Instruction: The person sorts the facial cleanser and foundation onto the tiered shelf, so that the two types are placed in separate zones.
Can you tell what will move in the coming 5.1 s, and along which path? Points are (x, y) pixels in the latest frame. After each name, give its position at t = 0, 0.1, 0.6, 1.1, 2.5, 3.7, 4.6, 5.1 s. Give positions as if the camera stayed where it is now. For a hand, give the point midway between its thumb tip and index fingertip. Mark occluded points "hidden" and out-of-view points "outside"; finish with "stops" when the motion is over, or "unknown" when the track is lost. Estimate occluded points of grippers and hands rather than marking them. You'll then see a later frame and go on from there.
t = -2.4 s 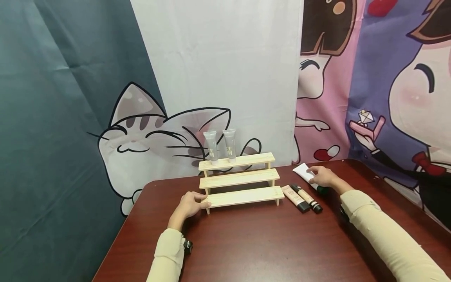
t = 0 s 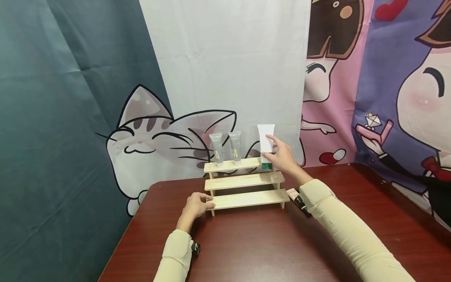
right hand: (264, 144) (263, 144) (260, 143) (260, 140) (261, 146) (273, 159) (283, 171) (291, 181)

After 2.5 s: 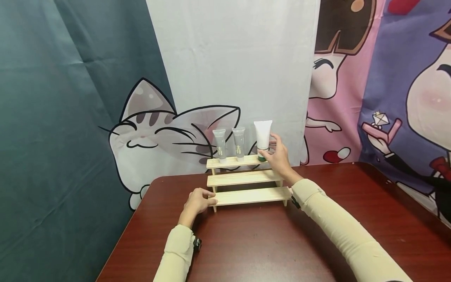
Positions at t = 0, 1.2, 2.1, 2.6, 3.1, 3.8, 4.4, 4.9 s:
peach BB cream tube with black cap: (303, 200) (303, 200) (303, 200) (303, 200) (303, 200) (302, 202) (302, 198) (299, 183)
right hand: (265, 143) (277, 157) (287, 169) (294, 180) (299, 193) (299, 198) (298, 194) (297, 180)

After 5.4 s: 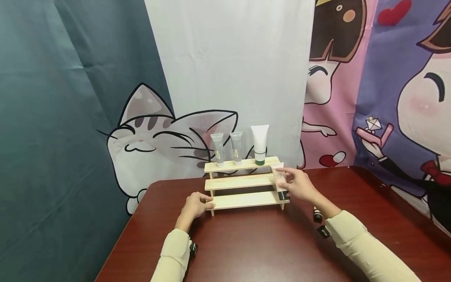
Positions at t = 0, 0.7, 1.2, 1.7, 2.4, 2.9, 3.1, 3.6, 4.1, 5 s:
peach BB cream tube with black cap: (280, 181) (255, 176) (244, 173) (236, 171) (229, 170) stops
right hand: (277, 178) (254, 172) (245, 169) (235, 167) (230, 166) (230, 167) (231, 166) (231, 167) (231, 167) (250, 173)

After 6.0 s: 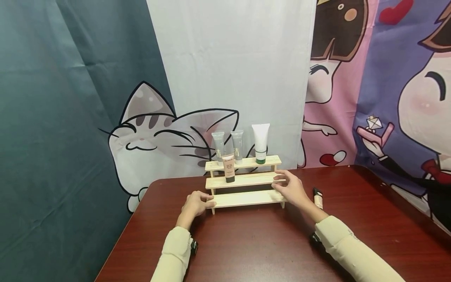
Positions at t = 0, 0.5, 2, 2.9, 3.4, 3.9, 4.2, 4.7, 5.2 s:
slim beige and black foundation tube: (319, 201) (319, 201) (315, 204) (311, 204) (306, 195) (294, 186) (285, 181) (273, 175) hidden
right hand: (273, 179) (292, 183) (316, 201) (308, 201) (302, 192) (290, 183) (282, 177) (270, 171) unknown

